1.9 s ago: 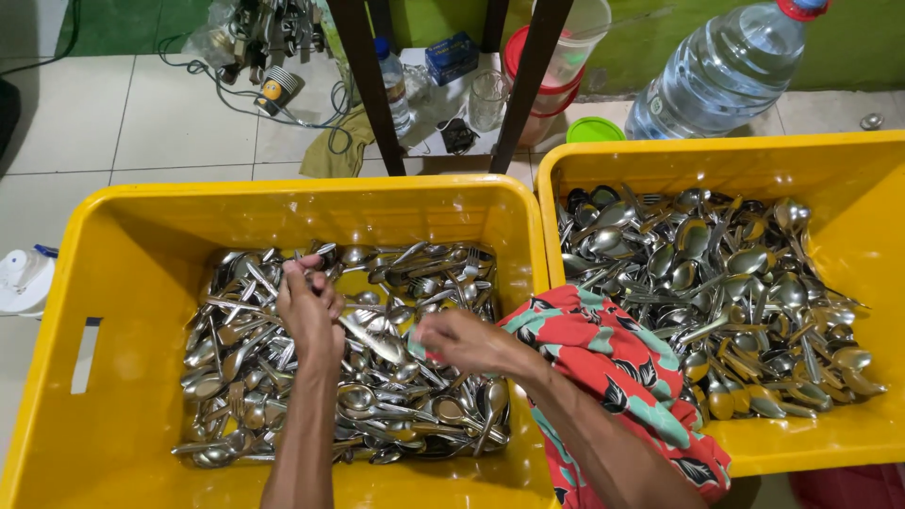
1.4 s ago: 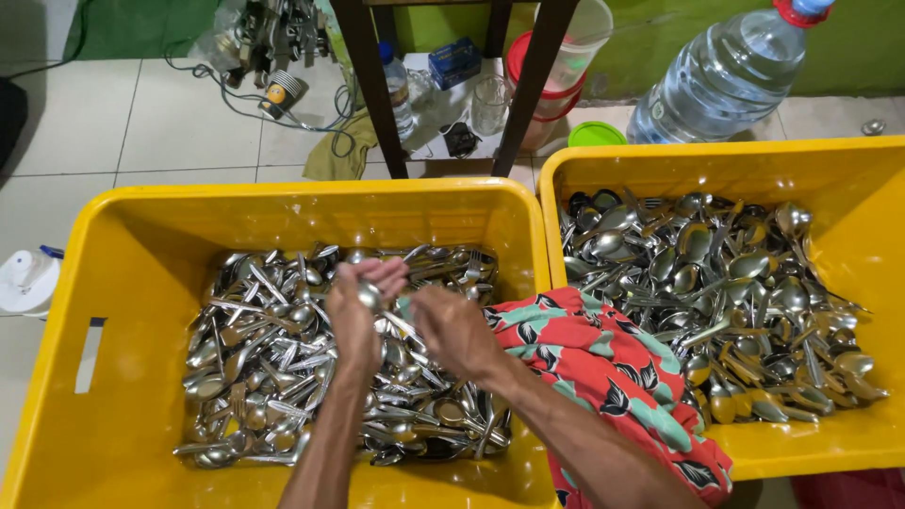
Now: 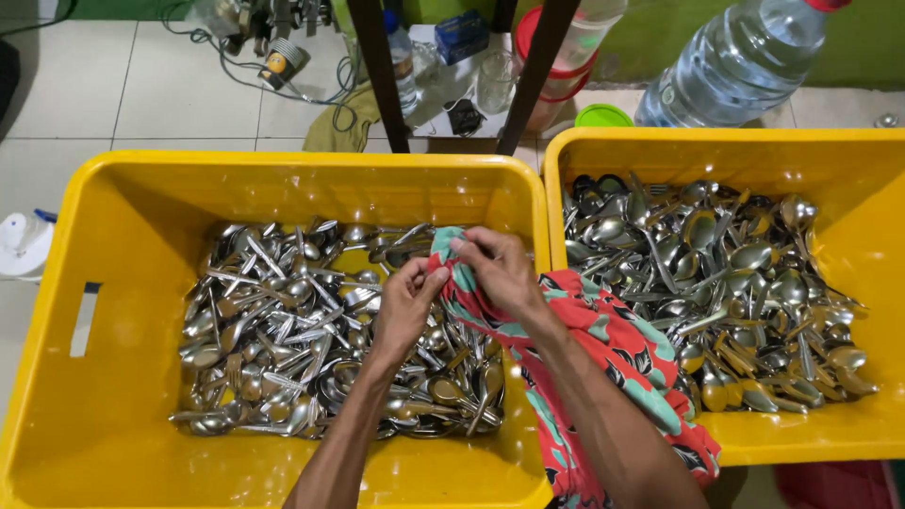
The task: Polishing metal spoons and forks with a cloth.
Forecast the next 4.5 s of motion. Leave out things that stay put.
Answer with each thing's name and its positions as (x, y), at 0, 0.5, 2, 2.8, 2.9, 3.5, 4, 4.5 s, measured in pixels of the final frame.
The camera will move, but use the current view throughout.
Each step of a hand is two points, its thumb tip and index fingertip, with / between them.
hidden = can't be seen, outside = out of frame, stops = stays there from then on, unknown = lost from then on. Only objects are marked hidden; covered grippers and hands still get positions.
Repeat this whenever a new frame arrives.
red and teal floral cloth: (594, 353) (582, 349) (610, 343) (612, 350) (615, 348) (609, 345) (604, 344) (611, 348)
left hand: (441, 273)/(444, 267) (429, 263)/(435, 248) (350, 264)/(347, 257) (366, 292)/(365, 277) (361, 285)/(357, 274) (339, 244)/(338, 255) (357, 266)/(358, 251) (369, 272)/(371, 278)
right hand: (452, 248)/(452, 250) (448, 260)/(444, 252) (458, 257)/(459, 244) (460, 265)/(460, 251) (461, 263)/(461, 250) (465, 246)/(456, 239) (469, 240)/(460, 235) (472, 245)/(464, 235)

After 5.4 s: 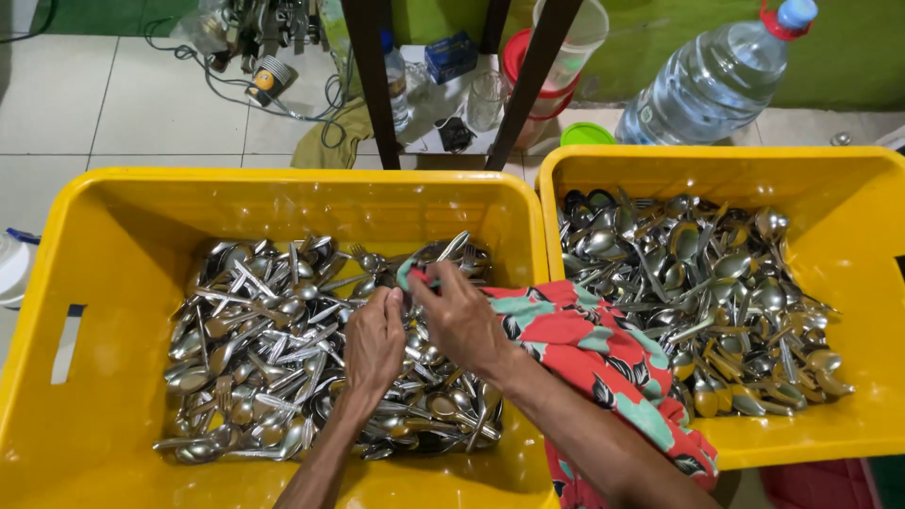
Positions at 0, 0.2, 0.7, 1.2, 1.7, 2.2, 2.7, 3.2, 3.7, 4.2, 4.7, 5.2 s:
metal spoon: (427, 269) (414, 271) (408, 301) (411, 310) (412, 294) (395, 305) (405, 302) (396, 302) (442, 213) (507, 171) (373, 268) (398, 263)
left hand: (385, 293)/(401, 315) (381, 293)/(398, 314) (370, 301)/(364, 328) (383, 310)/(387, 314) (407, 290)/(410, 294) (361, 275)/(370, 282) (379, 273)/(385, 277) (367, 274)/(377, 280) (429, 304)/(451, 309) (505, 349)/(511, 335) (394, 265)/(421, 257) (390, 280)/(412, 287)
right hand: (433, 282)/(416, 271) (452, 254)/(440, 253) (491, 243)/(483, 245) (458, 290)/(447, 288) (423, 317)/(420, 321) (421, 320)/(432, 339) (422, 315)/(430, 338) (422, 320)/(437, 340) (458, 251)/(453, 276) (506, 226)/(497, 247) (413, 304)/(426, 318) (464, 247)/(463, 264)

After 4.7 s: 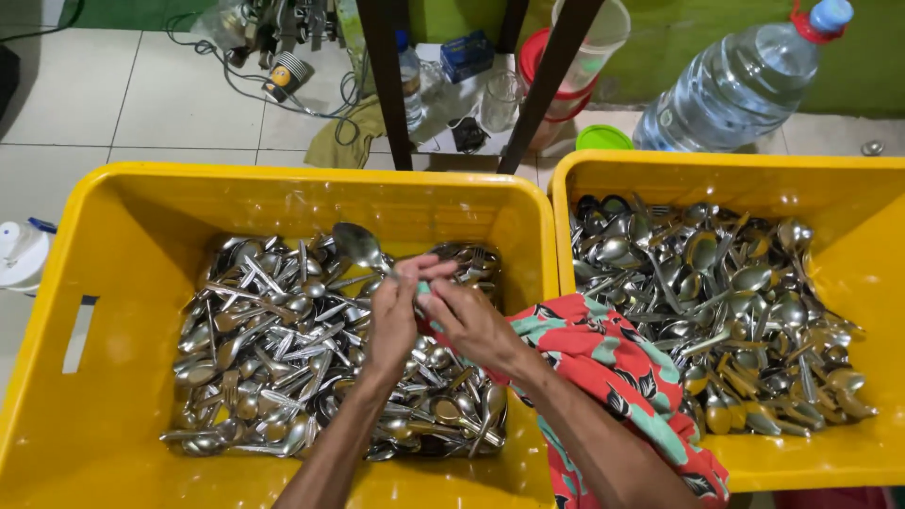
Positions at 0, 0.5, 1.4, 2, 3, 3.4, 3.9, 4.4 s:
metal spoon: (385, 266) (410, 261) (443, 269) (447, 274) (442, 276) (446, 275) (437, 270) (445, 279)
left hand: (407, 264)/(433, 256) (402, 278)/(423, 286) (431, 296)/(451, 303) (434, 295)/(453, 308) (431, 295)/(447, 306) (430, 302)/(442, 306) (427, 300)/(437, 301) (431, 300)/(451, 314)
right hand: (424, 304)/(437, 318) (478, 247)/(476, 264) (450, 267)/(454, 268) (453, 264)/(458, 269) (474, 241)/(462, 236) (464, 244)/(456, 249) (451, 260)/(442, 259) (485, 232)/(476, 224)

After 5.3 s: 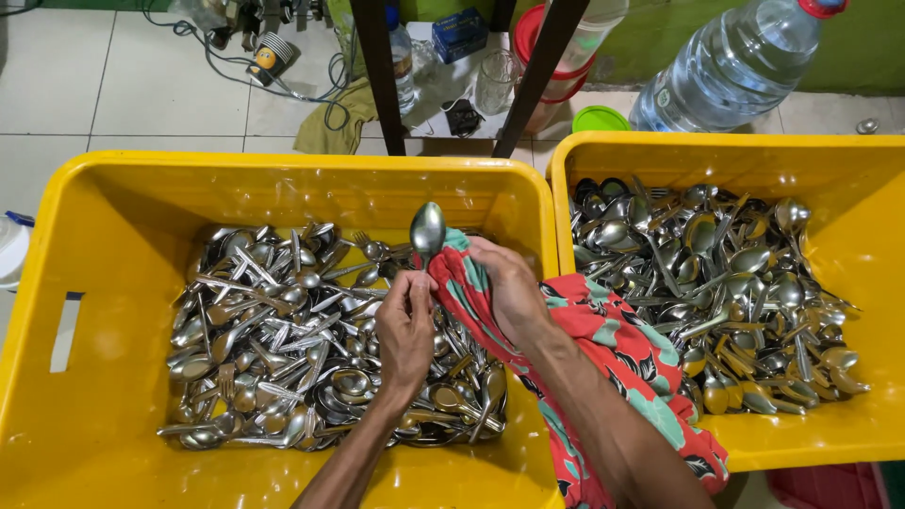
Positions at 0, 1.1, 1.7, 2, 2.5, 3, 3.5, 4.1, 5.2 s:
red and teal floral cloth: (601, 356) (602, 359) (589, 360) (555, 379) (602, 375) (571, 355) (583, 393) (579, 395) (567, 370)
metal spoon: (424, 260) (450, 273) (488, 289) (552, 211) (489, 331) (544, 405) (526, 280) (602, 249) (493, 293)
left hand: (417, 280)/(436, 292) (415, 270)/(439, 267) (471, 330)/(494, 330) (483, 334)/(487, 334) (475, 332)/(480, 329) (460, 303)/(471, 301) (499, 327)/(510, 351) (502, 337)/(510, 328) (404, 275)/(433, 272)
right hand: (476, 252)/(457, 237) (442, 258)/(444, 261) (473, 229)/(471, 240) (569, 176)/(565, 172) (486, 373)/(483, 362) (521, 393)/(525, 401) (515, 250)/(526, 271) (645, 167)/(631, 192) (477, 229)/(484, 259)

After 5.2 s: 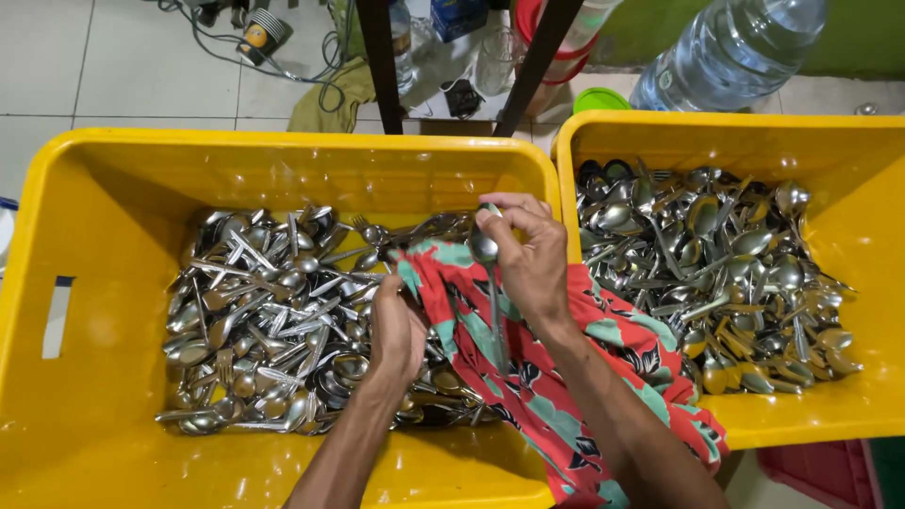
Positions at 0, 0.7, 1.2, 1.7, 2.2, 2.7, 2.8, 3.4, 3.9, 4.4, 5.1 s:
red and teal floral cloth: (566, 361) (577, 361) (589, 365) (591, 360) (594, 365) (584, 372) (584, 367) (587, 356) (602, 362) (607, 361) (600, 351)
metal spoon: (492, 283) (404, 269) (398, 310) (404, 283) (378, 234) hidden hidden hidden hidden hidden hidden
metal spoon: hidden hidden hidden hidden hidden hidden hidden hidden (407, 233) (426, 250) (420, 241)
left hand: (400, 264)/(430, 261) (399, 245)/(415, 269) (389, 248)/(426, 240) (388, 220)/(394, 206) (361, 187)/(359, 168) (387, 218)/(388, 212) (401, 234)/(398, 229) (382, 249)/(380, 247) (387, 260)/(402, 269) (407, 273)/(424, 286) (402, 273)/(423, 275)
right hand: (475, 217)/(482, 248) (432, 310)/(414, 250) (431, 272)/(425, 258) (459, 245)/(451, 234) (402, 361)/(399, 340) (407, 329)/(414, 312) (406, 321)/(412, 314) (430, 321)/(418, 310) (501, 205)/(489, 196) (442, 227)/(434, 214) (495, 190)/(480, 194)

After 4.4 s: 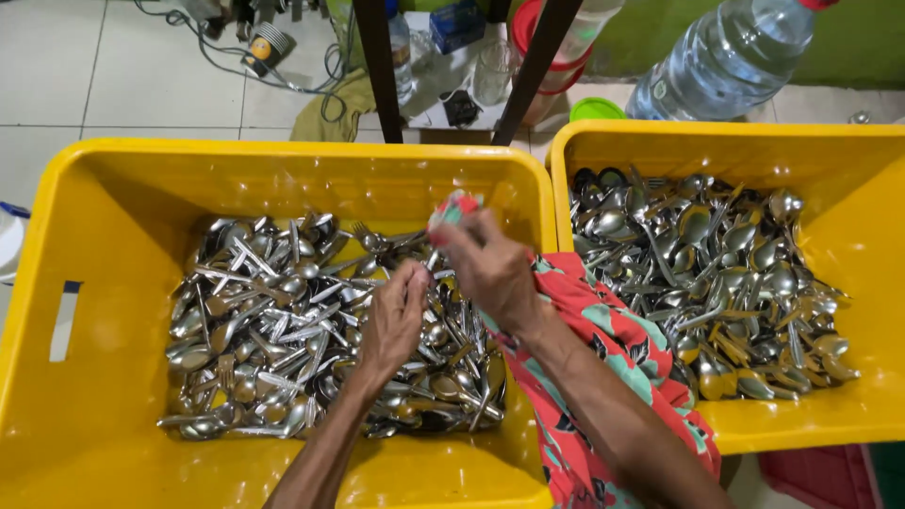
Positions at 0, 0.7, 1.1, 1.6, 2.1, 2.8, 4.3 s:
red and teal floral cloth: (611, 361) (603, 351) (602, 350) (589, 344) (592, 347) stops
metal spoon: hidden hidden hidden (338, 262) (358, 250) (425, 258) (424, 260)
left hand: (414, 277)/(430, 290) (409, 277)/(430, 278) (399, 273)/(420, 273) (340, 284)/(344, 291) (354, 274)/(366, 272) (410, 284)/(432, 299) (407, 291)/(425, 306)
right hand: (449, 231)/(441, 219) (500, 195)/(485, 199) (494, 208)/(494, 191) (479, 216)/(472, 202) (479, 220)/(461, 193) (444, 241)/(440, 233) (434, 249)/(433, 245)

